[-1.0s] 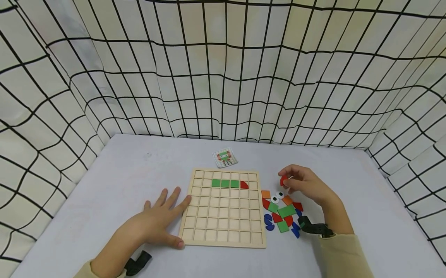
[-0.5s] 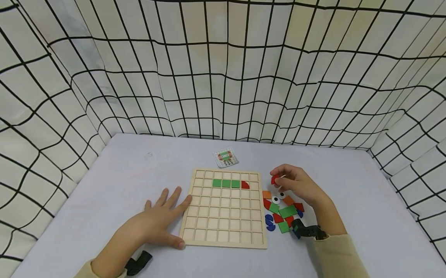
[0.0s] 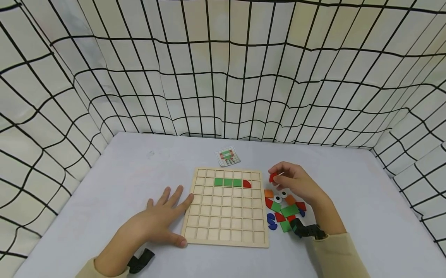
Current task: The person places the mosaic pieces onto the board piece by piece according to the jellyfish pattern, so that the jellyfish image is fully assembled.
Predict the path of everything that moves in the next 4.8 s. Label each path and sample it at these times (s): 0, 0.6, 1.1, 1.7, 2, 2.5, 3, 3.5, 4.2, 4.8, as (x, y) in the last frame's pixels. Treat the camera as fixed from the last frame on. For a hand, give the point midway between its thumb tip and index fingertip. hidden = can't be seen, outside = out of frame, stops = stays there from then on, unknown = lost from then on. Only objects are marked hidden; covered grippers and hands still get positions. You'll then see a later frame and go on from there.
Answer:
red quarter-circle tile: (272, 178) (251, 179) (232, 181) (213, 180) (209, 181) stops
right hand: (262, 176) (243, 175) (222, 178) (206, 178) (201, 180) (200, 179) (204, 177) (234, 172) (266, 175) (272, 183)

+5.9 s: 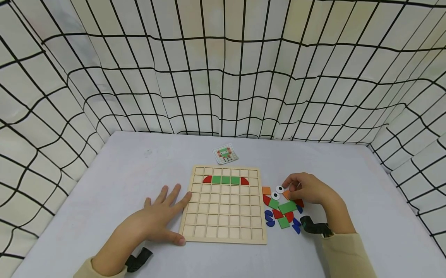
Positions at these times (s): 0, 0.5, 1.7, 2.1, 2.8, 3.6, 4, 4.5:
orange square tile: (287, 195) (286, 194) (280, 191) (275, 184) (256, 185) (246, 189) stops
right hand: (276, 192) (277, 194) (272, 190) (264, 183) (246, 183) (237, 189) (236, 190) (236, 194)

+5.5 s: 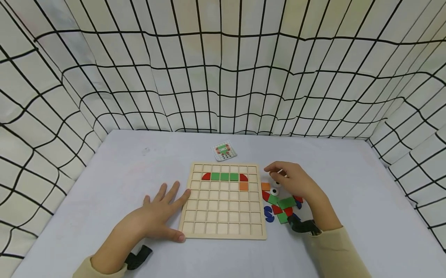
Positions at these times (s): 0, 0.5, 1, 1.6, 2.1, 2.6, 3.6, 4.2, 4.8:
red quarter-circle tile: (266, 195) (266, 195) (265, 193) (265, 191) (265, 189) (267, 186) (257, 187) (246, 191) (243, 197)
right hand: (258, 173) (259, 186) (259, 195) (258, 194) (256, 192) (258, 187) (248, 187) (237, 191) (236, 197)

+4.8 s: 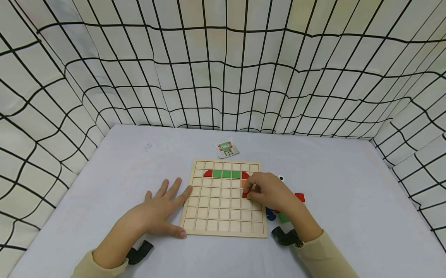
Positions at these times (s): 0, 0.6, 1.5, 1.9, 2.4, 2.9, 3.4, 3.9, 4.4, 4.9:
right hand: (238, 194) (238, 194) (240, 190) (256, 172) (265, 169) (260, 177) (269, 187) (266, 190) (263, 194) (264, 190)

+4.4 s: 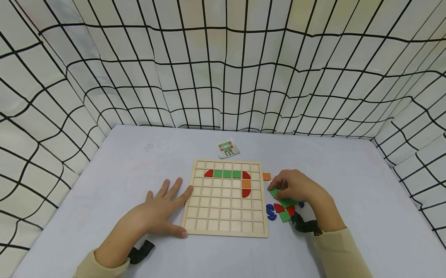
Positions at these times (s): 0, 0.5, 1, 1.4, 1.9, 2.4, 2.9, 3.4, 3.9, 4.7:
green square tile: (275, 193) (274, 191) (260, 183) (253, 185) (243, 189) (238, 191) stops
right hand: (264, 193) (264, 189) (251, 181) (244, 184) (234, 188) (231, 190) (231, 191) (230, 192) (232, 197) (254, 181)

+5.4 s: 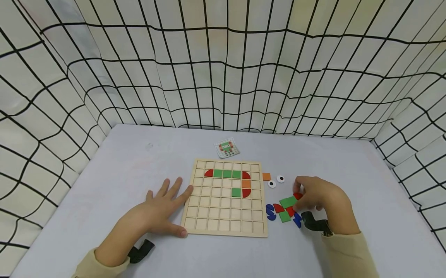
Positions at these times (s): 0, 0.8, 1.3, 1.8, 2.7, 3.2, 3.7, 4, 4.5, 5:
green square tile: (292, 201) (281, 196) (280, 194) (276, 194) (262, 191) (251, 192) (241, 194) (235, 190) (227, 189) (224, 192)
right hand: (285, 202) (270, 195) (270, 194) (266, 193) (252, 189) (241, 188) (232, 190) (225, 188) (218, 186) (218, 191)

